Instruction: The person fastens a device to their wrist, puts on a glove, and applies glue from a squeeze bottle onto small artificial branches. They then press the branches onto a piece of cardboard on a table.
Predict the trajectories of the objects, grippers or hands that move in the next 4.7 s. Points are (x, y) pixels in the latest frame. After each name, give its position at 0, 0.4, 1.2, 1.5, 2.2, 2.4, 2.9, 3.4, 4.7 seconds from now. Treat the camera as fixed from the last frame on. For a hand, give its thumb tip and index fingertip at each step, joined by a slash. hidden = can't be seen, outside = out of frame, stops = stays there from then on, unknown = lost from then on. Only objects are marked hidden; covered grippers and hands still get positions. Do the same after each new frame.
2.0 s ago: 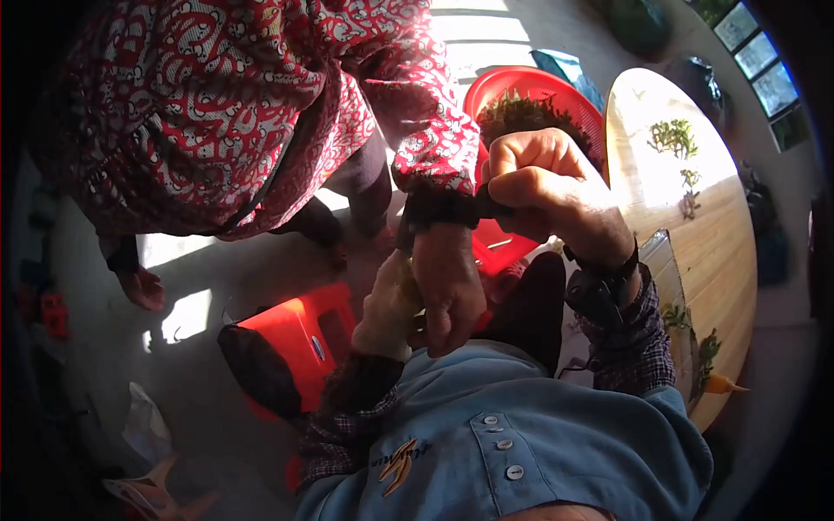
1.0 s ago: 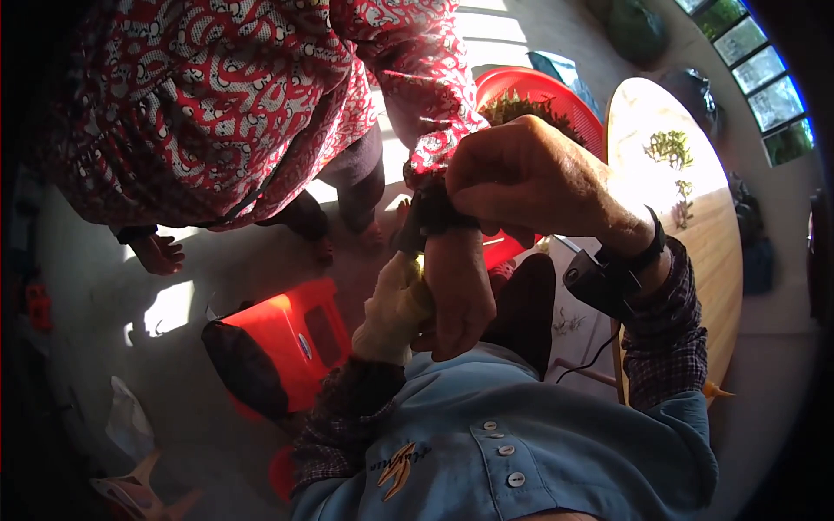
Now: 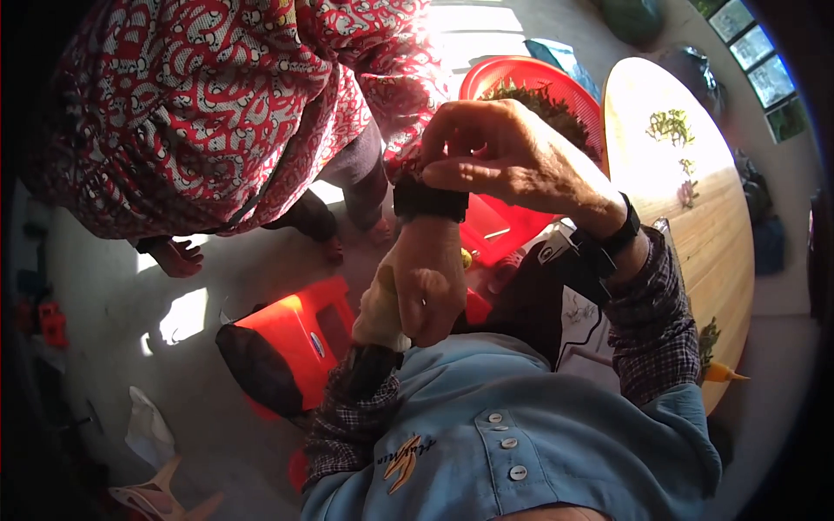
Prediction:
left hand: (405, 255)/(422, 225) (486, 216)/(465, 190) (451, 139)/(454, 133) (499, 189)/(487, 167) (493, 163)/(486, 146) (487, 161)/(481, 145) (473, 171)/(468, 162) (464, 182)/(461, 168) (431, 184)/(466, 192)
right hand: (435, 192)/(435, 155) (451, 119)/(464, 32) (531, 141)/(527, 89) (563, 174)/(524, 161) (548, 191)/(544, 147) (564, 168)/(546, 154) (549, 212)/(569, 226) (538, 227)/(523, 222) (521, 219)/(494, 209)

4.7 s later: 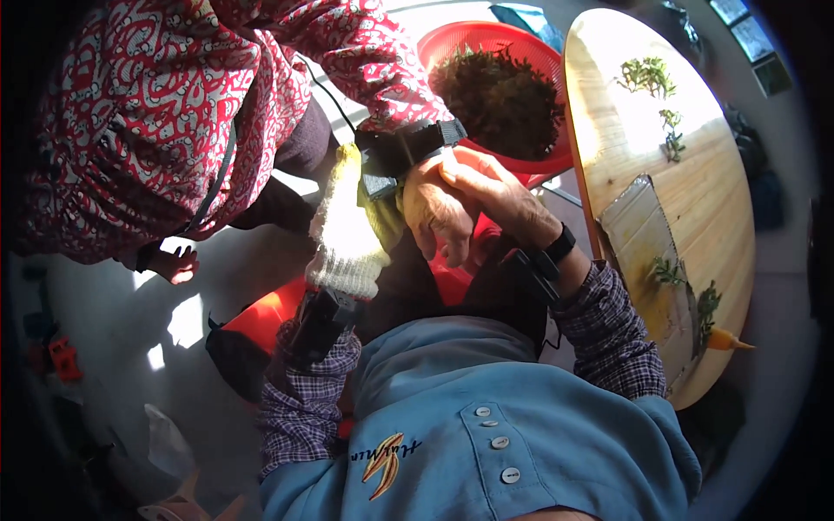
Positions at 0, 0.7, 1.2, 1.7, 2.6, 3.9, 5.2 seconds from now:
left hand: (344, 149)/(387, 151) (297, 241)/(328, 226) (124, 300)/(124, 295) (154, 303)/(175, 303) (173, 319)/(187, 312) (166, 381)/(185, 356) (400, 225)/(415, 231)
right hand: (444, 167)/(420, 163) (459, 181)/(443, 158) (353, 238)/(338, 222) (254, 317)/(247, 311) (164, 362)/(131, 373) (186, 360)/(170, 339) (671, 207)/(671, 181)

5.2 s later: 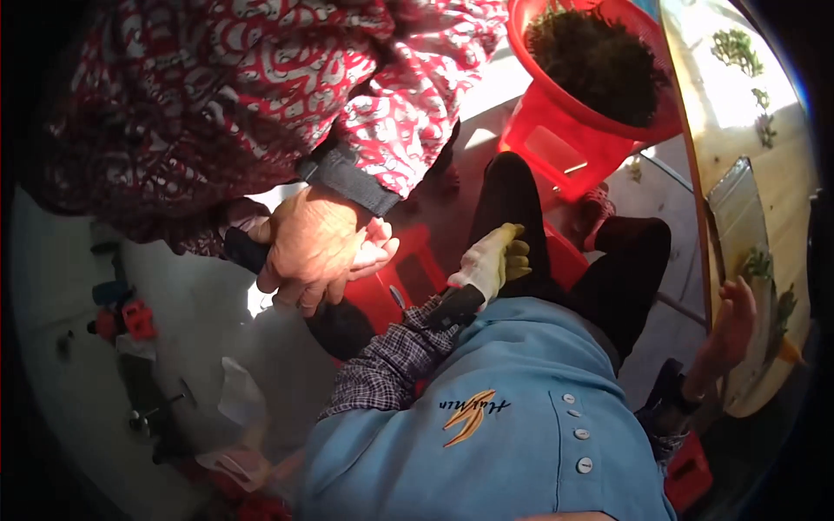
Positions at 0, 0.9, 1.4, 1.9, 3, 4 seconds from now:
left hand: (506, 226)/(516, 230) (472, 282)/(487, 278) (473, 276)/(489, 274) (549, 265)/(554, 257) (541, 270)/(552, 264) (540, 267)/(550, 261)
right hand: (723, 298)/(731, 275) (700, 347)/(712, 334) (720, 323)/(729, 311) (754, 296)/(758, 285) (748, 291)/(749, 286) (748, 270)/(748, 264)

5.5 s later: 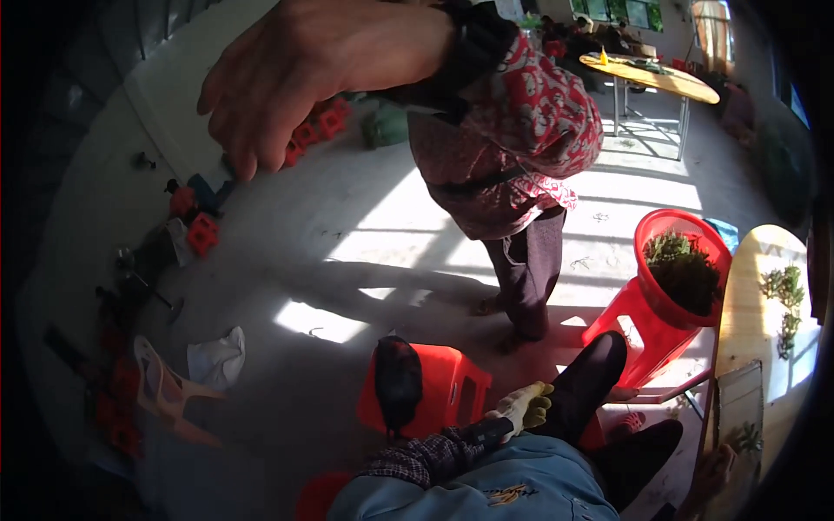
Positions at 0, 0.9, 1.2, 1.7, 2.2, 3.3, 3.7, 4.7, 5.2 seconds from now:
small green artificial branch: (744, 439) (744, 439) (744, 439) (744, 439) (744, 439) (744, 439) (744, 439) (746, 405) (747, 396)
left hand: (533, 383)/(546, 386) (538, 389)/(547, 392) (539, 388)/(547, 393) (536, 388)/(547, 392) (571, 365)/(573, 372) (655, 363)/(647, 368) (758, 391)/(771, 366) (758, 388)/(767, 392) (757, 383)/(769, 383)
right hand: (722, 449)/(723, 444) (710, 462)/(711, 458) (710, 462)/(711, 459) (713, 458)/(717, 453) (727, 450)/(732, 443) (746, 439)/(754, 434) (747, 441)/(755, 437) (747, 441)/(755, 436) (746, 417)/(759, 406)

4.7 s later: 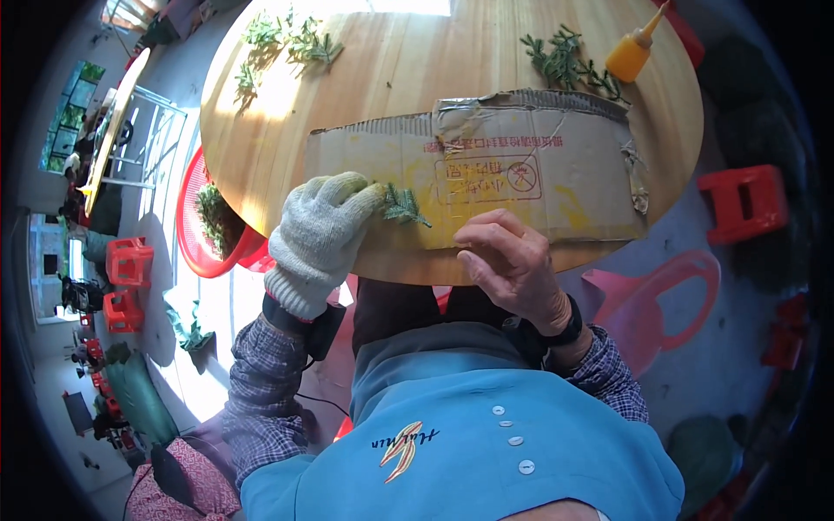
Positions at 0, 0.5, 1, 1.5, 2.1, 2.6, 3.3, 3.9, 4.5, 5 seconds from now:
yellow glue squeeze bottle: (628, 57) (628, 57) (628, 57) (628, 57) (617, 45) (719, 68) (534, 286) (499, 298) (482, 295) (481, 301)
left hand: (366, 217)/(379, 190) (352, 235)/(356, 204) (375, 250)/(371, 208) (391, 233)/(386, 187) (385, 220)/(381, 173) (384, 229)/(377, 190) (378, 244)/(372, 202) stops
right hand: (466, 258)/(462, 236) (415, 248)/(400, 218) (407, 244)/(394, 210) (606, 132)/(605, 76) (614, 40)/(603, 15) (671, 61)/(693, 30) (447, 291)/(501, 216) (412, 289)/(449, 235) (401, 293)/(434, 236) (405, 293)/(435, 246)

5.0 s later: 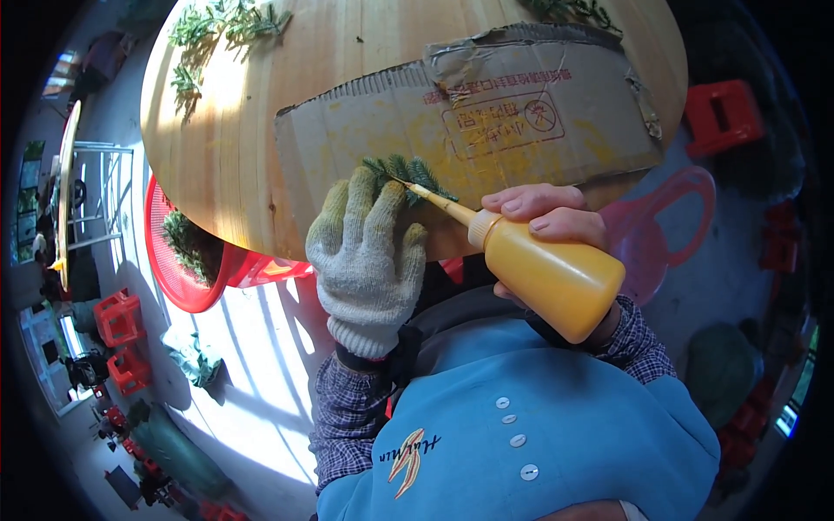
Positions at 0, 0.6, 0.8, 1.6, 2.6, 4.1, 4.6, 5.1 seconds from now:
yellow glue squeeze bottle: (547, 271) (544, 272) (543, 273) (554, 271) (593, 273) (674, 239) (690, 233) (695, 202)
small green artificial branch: (404, 175) (405, 174) (403, 174) (404, 174) (412, 174) (437, 263) (135, 260) hidden

